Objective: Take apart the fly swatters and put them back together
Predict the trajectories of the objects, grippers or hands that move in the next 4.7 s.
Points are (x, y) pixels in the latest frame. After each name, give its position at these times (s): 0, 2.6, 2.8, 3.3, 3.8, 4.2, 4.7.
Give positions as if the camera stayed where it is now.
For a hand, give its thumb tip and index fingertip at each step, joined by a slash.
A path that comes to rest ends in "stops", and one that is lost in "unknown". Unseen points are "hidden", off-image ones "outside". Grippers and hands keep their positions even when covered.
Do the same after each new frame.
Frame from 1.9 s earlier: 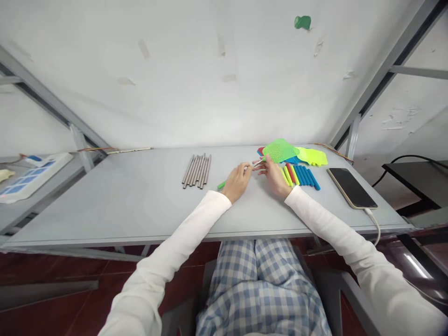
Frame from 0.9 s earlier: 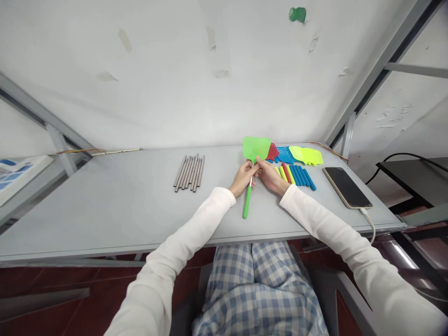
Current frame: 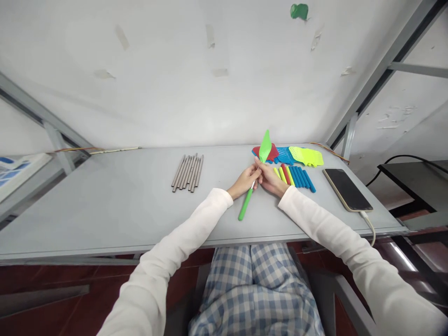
green fly swatter head: (265, 147) (288, 145) (287, 149) (288, 155) stops
green handle grip: (245, 205) (239, 222) (238, 218) (248, 188) (246, 171) (249, 168) (239, 177)
metal telescopic rod: (254, 182) (233, 177) (224, 176) (221, 162) (221, 155) (232, 155) (226, 170)
left hand: (264, 168)/(262, 173) (227, 150)/(229, 165) (217, 151)/(218, 169) (202, 145)/(212, 159) (200, 139)/(214, 143) (217, 144)/(229, 148) (217, 155)/(214, 167)
right hand: (256, 156)/(254, 171) (296, 143)/(296, 146) (295, 148)/(298, 150) (265, 155)/(262, 159) (242, 173)/(245, 173) (245, 170)/(248, 171) (235, 176)/(241, 177)

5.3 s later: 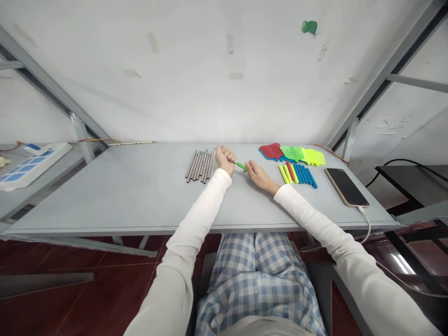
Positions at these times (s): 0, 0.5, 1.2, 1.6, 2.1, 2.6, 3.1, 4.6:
green handle grip: (243, 167) (248, 175) hidden hidden (281, 172) stops
metal telescopic rod: (228, 158) (229, 157) (225, 159) hidden hidden hidden hidden (197, 169)
bunch of metal rods: (199, 165) (199, 165) (199, 165) (199, 165) (202, 163) (185, 164) (160, 167) (192, 165)
left hand: (224, 145)/(220, 155) (221, 139)/(217, 151) (234, 165)/(233, 152) (227, 165)/(230, 157) (217, 163)/(203, 154) (198, 168)/(187, 158) (175, 168)/(165, 161) (236, 165)/(236, 157)
right hand: (244, 164)/(245, 170) (244, 169)/(243, 177) (267, 166)/(264, 164) (278, 165)/(271, 162) (257, 171)/(252, 171) (257, 171)/(252, 170) (257, 171)/(252, 170) (253, 166)/(250, 164)

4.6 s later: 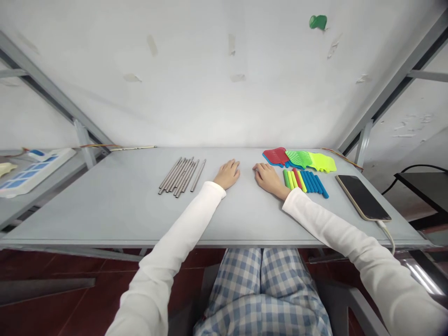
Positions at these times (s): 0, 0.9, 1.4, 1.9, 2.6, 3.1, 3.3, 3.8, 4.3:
green handle grip: (286, 179) (286, 179) hidden hidden (265, 170) (265, 167) (263, 168) (255, 177) (226, 180)
metal telescopic rod: (198, 175) (219, 167) (233, 162) (239, 168) (239, 165) (239, 162) (241, 163) (235, 162) (237, 148)
left hand: (238, 171)/(239, 163) (205, 168)/(203, 163) (225, 156)/(225, 157) (228, 163)/(227, 161) (231, 161)/(231, 161) (231, 159)/(232, 158) (240, 162)/(243, 159) (241, 160)/(244, 167) (237, 153)/(241, 160)
right hand: (257, 172)/(253, 170) (256, 174)/(255, 173) (275, 162)/(276, 162) (266, 176)/(268, 170) (269, 170)/(266, 169) (266, 168)/(264, 166) (263, 169)/(261, 167) (279, 157)/(279, 155) (297, 155)/(299, 156)

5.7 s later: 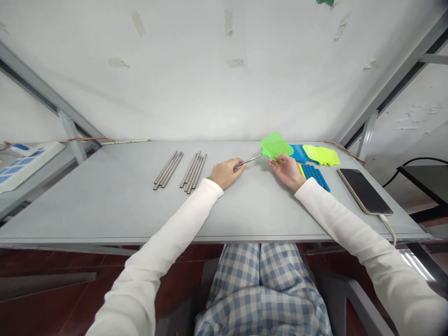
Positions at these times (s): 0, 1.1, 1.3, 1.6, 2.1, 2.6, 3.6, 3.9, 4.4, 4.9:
green fly swatter head: (276, 146) (277, 146) (277, 144) (273, 149) (277, 166) (277, 164) (268, 163) (201, 126) (160, 150) (154, 151)
green handle grip: (210, 176) (205, 176) (204, 176) (200, 173) (202, 173) (203, 173) (192, 169) (149, 177) (116, 193) (124, 193)
metal telescopic rod: (248, 161) (246, 160) (244, 159) (240, 160) (244, 170) (244, 169) (235, 167) (180, 147) (146, 164) hidden
left hand: (245, 165)/(243, 166) (243, 165)/(242, 164) (241, 163)/(239, 163) (236, 163)/(234, 164) (242, 171)/(240, 168) (245, 172)/(243, 169) (237, 167)/(230, 167) (185, 149)/(178, 148) (149, 170)/(138, 168) (158, 160)/(159, 158)
right hand: (276, 158)/(281, 157) (269, 160)/(271, 162) (271, 157)/(269, 158) (290, 141)/(280, 146) (279, 152)/(278, 154) (280, 153)/(276, 153) (275, 155)/(269, 155) (273, 158)/(272, 158) (267, 167)/(264, 169) (265, 169)/(262, 171)

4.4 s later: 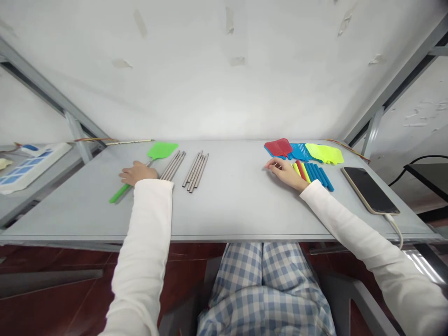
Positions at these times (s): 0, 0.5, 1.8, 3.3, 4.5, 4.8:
green handle grip: (120, 192) (128, 192) stops
metal telescopic rod: (202, 171) (202, 171) (234, 167) (238, 162) (238, 166) (238, 167)
left hand: (152, 169)/(141, 167) (161, 160)/(162, 158) (232, 172)/(231, 170) (236, 164)/(233, 160) (248, 167)/(252, 165) (253, 171)/(258, 166)
right hand: (269, 166)/(266, 168) (268, 168)/(264, 170) (265, 174)/(265, 173) (267, 168)/(268, 167) (263, 172)/(264, 171) (263, 172)/(264, 171)

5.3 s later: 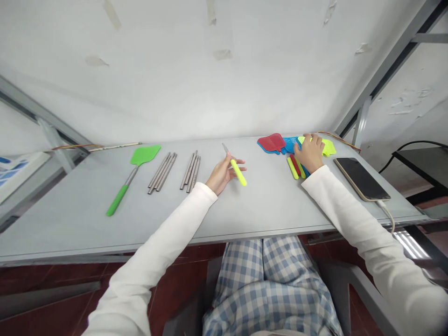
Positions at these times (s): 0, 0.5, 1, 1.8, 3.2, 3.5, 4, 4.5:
metal telescopic rod: (227, 152) (216, 146) (252, 164) (247, 160) (246, 160) (245, 160) (245, 162) (240, 158)
yellow handle grip: (239, 172) (227, 170) (232, 172) (229, 169) (228, 170) (228, 169) (214, 173) (198, 178)
yellow fly swatter head: (316, 145) (314, 141) (279, 137) (270, 144) (275, 142) (276, 142) (274, 144) (274, 139)
left hand: (232, 152)/(236, 162) (220, 145)/(223, 156) (245, 170)/(244, 168) (239, 167)/(237, 167) (239, 167)/(237, 167) (238, 166)/(237, 166) (240, 168)/(241, 164) (238, 164)/(233, 158)
right hand: (296, 142)/(302, 137) (304, 139)/(307, 144) (296, 132)/(289, 138) (271, 153)/(273, 140) (272, 153)/(274, 142) (271, 155)/(273, 143) (266, 158)/(269, 144) (267, 155)/(265, 147)

